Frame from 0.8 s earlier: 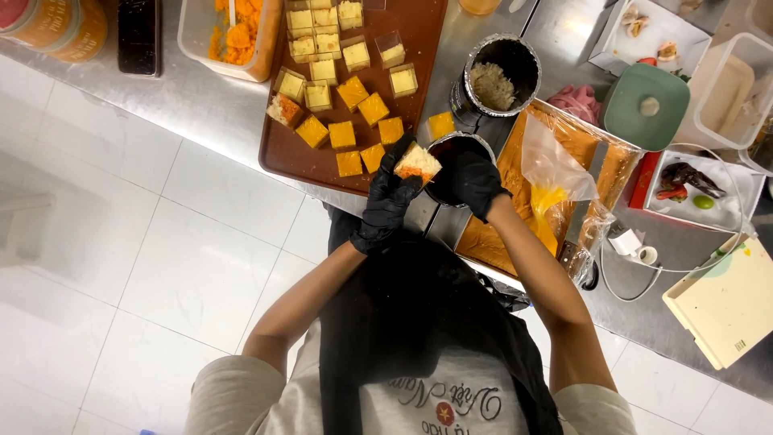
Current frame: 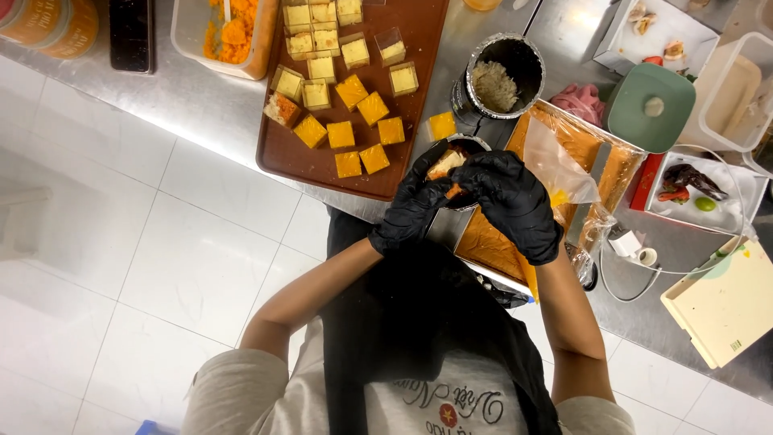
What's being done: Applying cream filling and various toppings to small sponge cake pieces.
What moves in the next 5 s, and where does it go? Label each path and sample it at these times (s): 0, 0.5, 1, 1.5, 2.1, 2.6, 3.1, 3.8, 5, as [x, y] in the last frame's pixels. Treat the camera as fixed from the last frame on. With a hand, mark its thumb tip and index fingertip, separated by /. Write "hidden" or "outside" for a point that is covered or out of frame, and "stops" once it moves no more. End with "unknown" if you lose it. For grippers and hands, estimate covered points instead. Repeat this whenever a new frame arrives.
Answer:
small sponge cake piece with orange topping: [447, 170] [447, 168] [442, 170] [447, 176] [480, 357] [384, 412] outside [231, 420] [240, 395]
left hand: [446, 183]/[444, 147] [450, 186]/[442, 144] [451, 185]/[441, 145] [455, 196]/[445, 151] [467, 362]/[499, 356] [381, 410]/[399, 407] outside [232, 429]/[231, 421] [239, 391]/[237, 398]
right hand: [477, 189]/[459, 172] [467, 201]/[476, 162] [467, 190]/[465, 167] [460, 194]/[487, 160] [472, 379]/[494, 377] outside/[390, 432] outside outside [221, 417]/outside

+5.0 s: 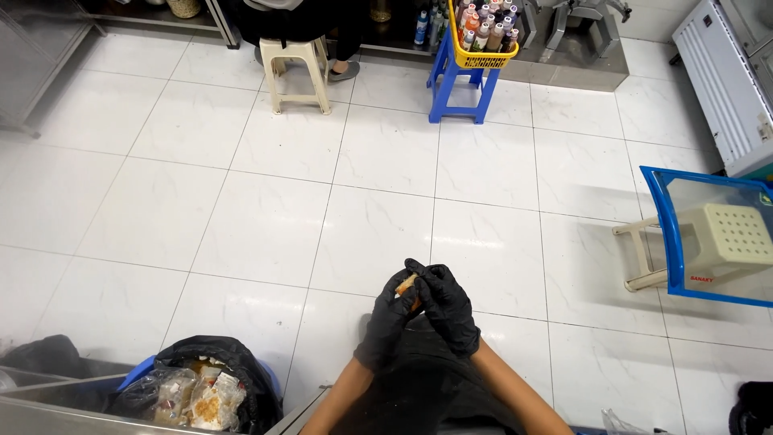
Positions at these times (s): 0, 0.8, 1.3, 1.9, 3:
small sponge cake piece with orange topping: [409, 291] [415, 282] [411, 286] [407, 284] [274, 243]
left hand: [412, 289]/[413, 272] [401, 276]/[410, 259] [403, 284]/[407, 264] [402, 275]/[404, 265] [260, 235]/[266, 230]
right hand: [417, 284]/[410, 263] [440, 274]/[422, 263] [431, 279]/[414, 263] [416, 278]/[405, 262] [287, 259]/[259, 243]

